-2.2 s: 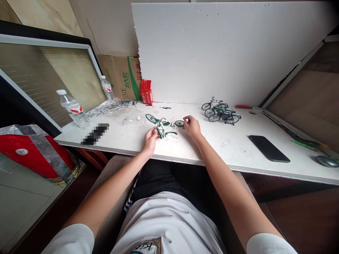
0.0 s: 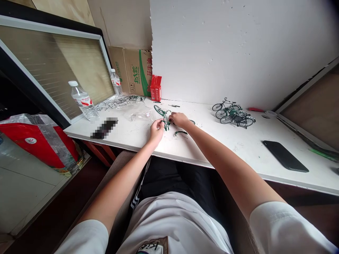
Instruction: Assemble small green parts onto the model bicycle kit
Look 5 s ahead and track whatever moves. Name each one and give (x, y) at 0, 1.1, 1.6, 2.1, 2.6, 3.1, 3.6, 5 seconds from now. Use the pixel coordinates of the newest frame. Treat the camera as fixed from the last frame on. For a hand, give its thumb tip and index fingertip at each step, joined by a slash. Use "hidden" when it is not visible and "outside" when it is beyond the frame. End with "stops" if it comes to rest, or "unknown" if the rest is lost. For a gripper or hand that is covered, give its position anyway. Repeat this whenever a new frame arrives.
right hand: (173, 121)/(171, 122) (172, 120)/(171, 117) (170, 122)/(170, 121) (170, 124)/(170, 121) (171, 124)/(169, 120) (181, 120)/(177, 119) (178, 128)/(175, 128) (181, 120)/(178, 122)

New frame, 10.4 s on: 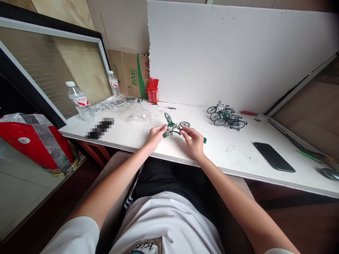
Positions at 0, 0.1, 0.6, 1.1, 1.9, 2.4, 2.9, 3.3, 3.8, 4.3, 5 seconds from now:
right hand: (182, 131)/(181, 128) (181, 132)/(180, 130) (182, 131)/(180, 130) (182, 131)/(179, 130) (181, 131)/(179, 131) (181, 131)/(179, 134) (181, 131)/(179, 137) (178, 134)/(177, 132) (178, 133)/(177, 135) (181, 131)/(179, 133) (177, 134)/(177, 136)

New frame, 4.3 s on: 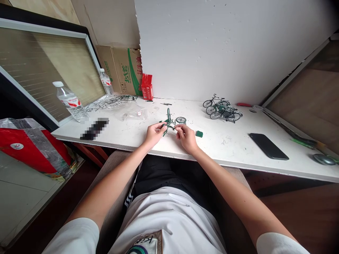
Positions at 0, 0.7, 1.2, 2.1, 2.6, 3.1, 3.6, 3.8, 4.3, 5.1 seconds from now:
green model bicycle frame with front wheel: (168, 122) (167, 122) (168, 122) (167, 122) (167, 122) (172, 124) (174, 125) stops
small thin screwdriver: hidden hidden hidden hidden hidden (183, 126) (186, 124) (189, 123) stops
left hand: (167, 126)/(167, 123) (166, 126)/(166, 123) (167, 127)/(167, 124) (166, 127)/(166, 124) (167, 127)/(166, 124) (173, 132)/(170, 126) (175, 135)/(172, 126) (175, 134)/(169, 123) (171, 132)/(172, 129) (173, 134)/(172, 129)
right hand: (176, 126)/(175, 129) (173, 129)/(173, 131) (174, 128)/(174, 137) (173, 130)/(175, 134) (172, 130)/(176, 135) (175, 127)/(182, 131) (174, 131)/(184, 129) (175, 130)/(182, 127) (175, 130)/(180, 125) (175, 130)/(184, 129)

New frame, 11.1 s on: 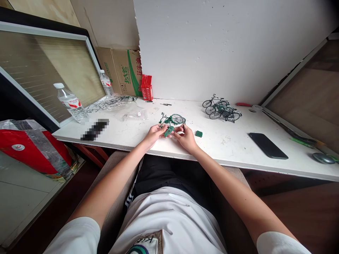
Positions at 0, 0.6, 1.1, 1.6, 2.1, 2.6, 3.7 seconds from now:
green model bicycle frame with front wheel: (171, 124) (166, 122) (164, 120) (164, 122) (164, 123) (164, 121) (172, 125)
right hand: (172, 132)/(182, 132) (175, 131)/(183, 130) (178, 131)/(184, 130) (181, 132)/(186, 129) (179, 131)/(185, 129) (183, 124)/(179, 130) (178, 126)/(176, 124)

